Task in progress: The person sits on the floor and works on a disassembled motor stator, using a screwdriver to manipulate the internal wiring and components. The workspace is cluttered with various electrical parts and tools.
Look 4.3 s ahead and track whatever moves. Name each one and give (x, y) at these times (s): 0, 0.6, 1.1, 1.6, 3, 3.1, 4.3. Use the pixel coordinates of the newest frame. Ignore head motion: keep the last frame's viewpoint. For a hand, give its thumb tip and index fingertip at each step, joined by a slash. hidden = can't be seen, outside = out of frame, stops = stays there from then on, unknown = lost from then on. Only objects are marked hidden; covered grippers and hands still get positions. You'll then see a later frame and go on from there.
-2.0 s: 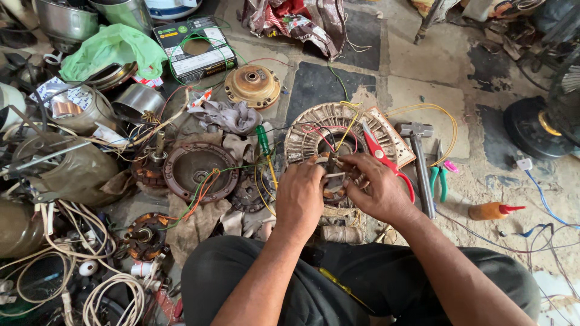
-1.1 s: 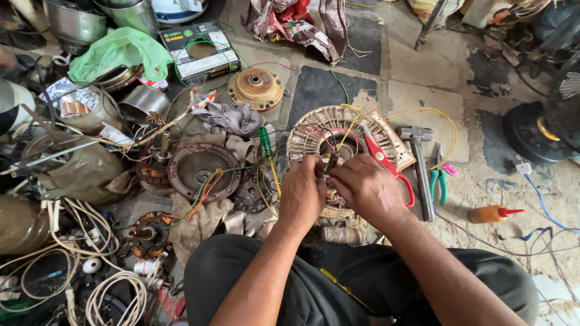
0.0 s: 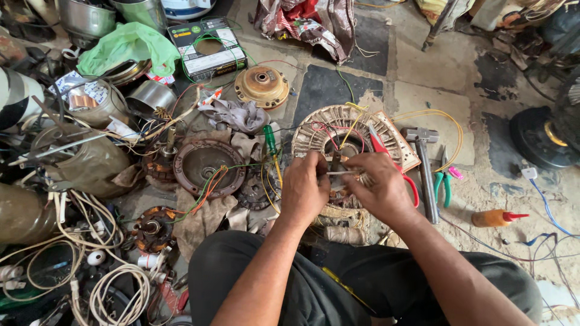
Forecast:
left hand: (325, 178)/(323, 167) (334, 174)/(335, 167) (334, 180)/(335, 174) (335, 183)/(334, 177) (326, 183)/(328, 180) (325, 184)/(329, 176) (324, 188)/(328, 181)
right hand: (351, 177)/(350, 164) (349, 181)/(348, 169) (348, 181)/(346, 171) (347, 182)/(345, 174) (341, 185)/(342, 178) stops

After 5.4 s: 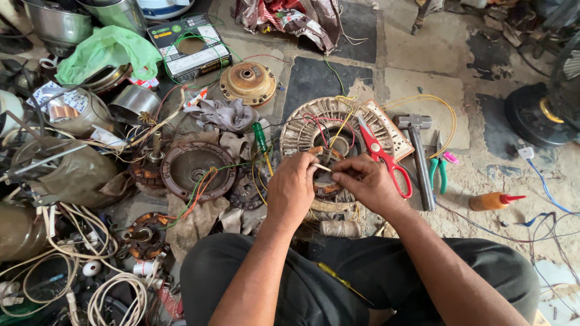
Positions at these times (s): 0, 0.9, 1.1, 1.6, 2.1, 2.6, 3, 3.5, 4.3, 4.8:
thin off-white stick: (323, 168) (319, 169) (318, 171) (323, 172) (325, 173) (329, 175) hidden hidden (330, 176) (358, 165)
left hand: (317, 165)/(313, 161) (314, 172)/(313, 160) (314, 173)/(309, 159) (314, 173)/(310, 161) (311, 172)/(311, 164) (326, 180)/(326, 171) (323, 179)/(323, 173) (321, 181)/(322, 177) (325, 181)/(323, 171) (327, 177)/(325, 174)
right hand: (335, 179)/(335, 170) (327, 175)/(327, 171) (326, 179)/(326, 173) (333, 180)/(328, 178) (339, 186)/(333, 171) (336, 182)/(335, 172) (336, 182)/(336, 172) (335, 180)/(336, 172) (338, 181)/(338, 173) (362, 164)/(354, 153)

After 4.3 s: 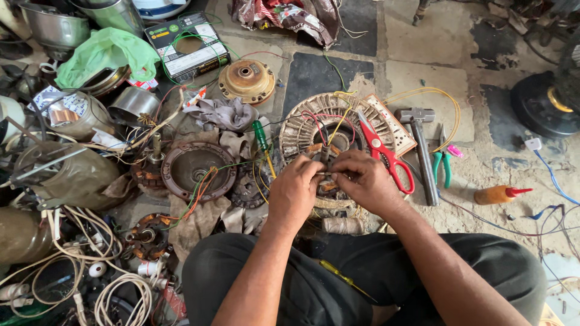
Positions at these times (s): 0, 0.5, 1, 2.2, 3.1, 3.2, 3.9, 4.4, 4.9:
thin off-white stick: (326, 173) (354, 161) (324, 173) hidden hidden hidden (316, 175) (326, 173) hidden
left hand: (321, 178)/(319, 168) (323, 174)/(321, 172) (320, 176)/(318, 171) (315, 176)/(319, 173) (312, 179)/(316, 173) (315, 178)/(318, 173) (302, 176)/(306, 163) (316, 170)/(307, 160) (308, 168)/(306, 161)
right hand: (334, 178)/(334, 170) (359, 160)/(350, 149) (334, 176)/(330, 168) (332, 175)/(333, 170) (333, 176)/(334, 170) (333, 176)/(334, 170) (338, 186)/(328, 171) (334, 178)/(333, 173) (338, 172)/(335, 162)

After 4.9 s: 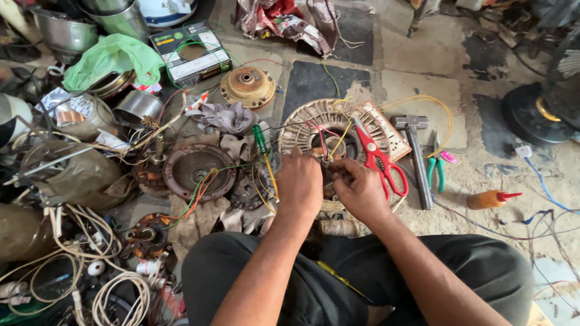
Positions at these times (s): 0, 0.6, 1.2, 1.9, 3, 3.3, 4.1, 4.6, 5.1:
left hand: (308, 172)/(306, 165) (310, 160)/(307, 155) (312, 160)/(309, 159) (309, 159)/(305, 152) (310, 171)/(309, 167) (307, 171)/(310, 166) (306, 178)/(309, 169) (303, 179)/(307, 174) (299, 175)/(309, 167)
right hand: (338, 176)/(335, 167) (323, 164)/(314, 158) (326, 161)/(316, 157) (335, 154)/(334, 147) (319, 182)/(320, 176) stops

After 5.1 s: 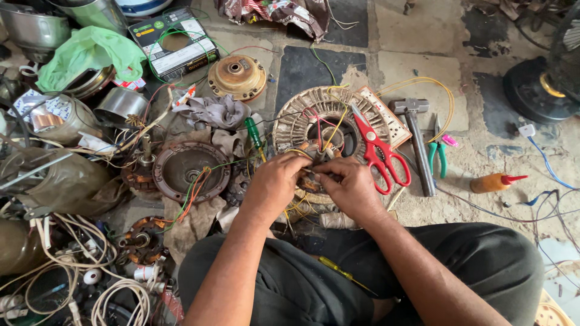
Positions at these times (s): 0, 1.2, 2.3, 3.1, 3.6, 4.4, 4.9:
left hand: (298, 170)/(308, 162) (304, 176)/(308, 167) (300, 177)/(305, 172) (301, 176)/(309, 164) (297, 178)/(309, 172) (302, 178)/(308, 176) (305, 177)/(311, 167)
right hand: (319, 178)/(318, 170) (320, 180)/(321, 172) (318, 179)/(316, 181) (321, 179)/(320, 175) stops

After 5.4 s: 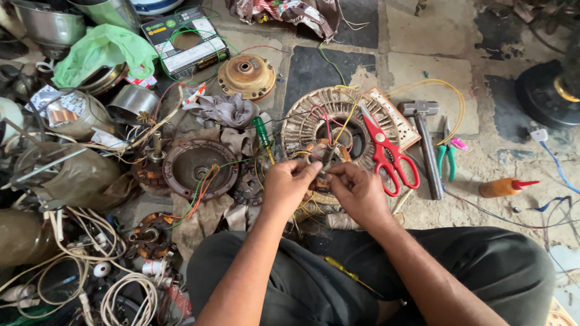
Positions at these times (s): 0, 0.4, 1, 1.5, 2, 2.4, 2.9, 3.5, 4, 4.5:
left hand: (317, 163)/(313, 174) (317, 166)/(319, 172) (313, 165)/(311, 158) (312, 175)/(316, 169) (309, 174)/(319, 166) (307, 171)/(317, 164) (309, 174)/(316, 166) (315, 177)/(316, 169) (313, 176)/(317, 168) (309, 176)/(314, 171)

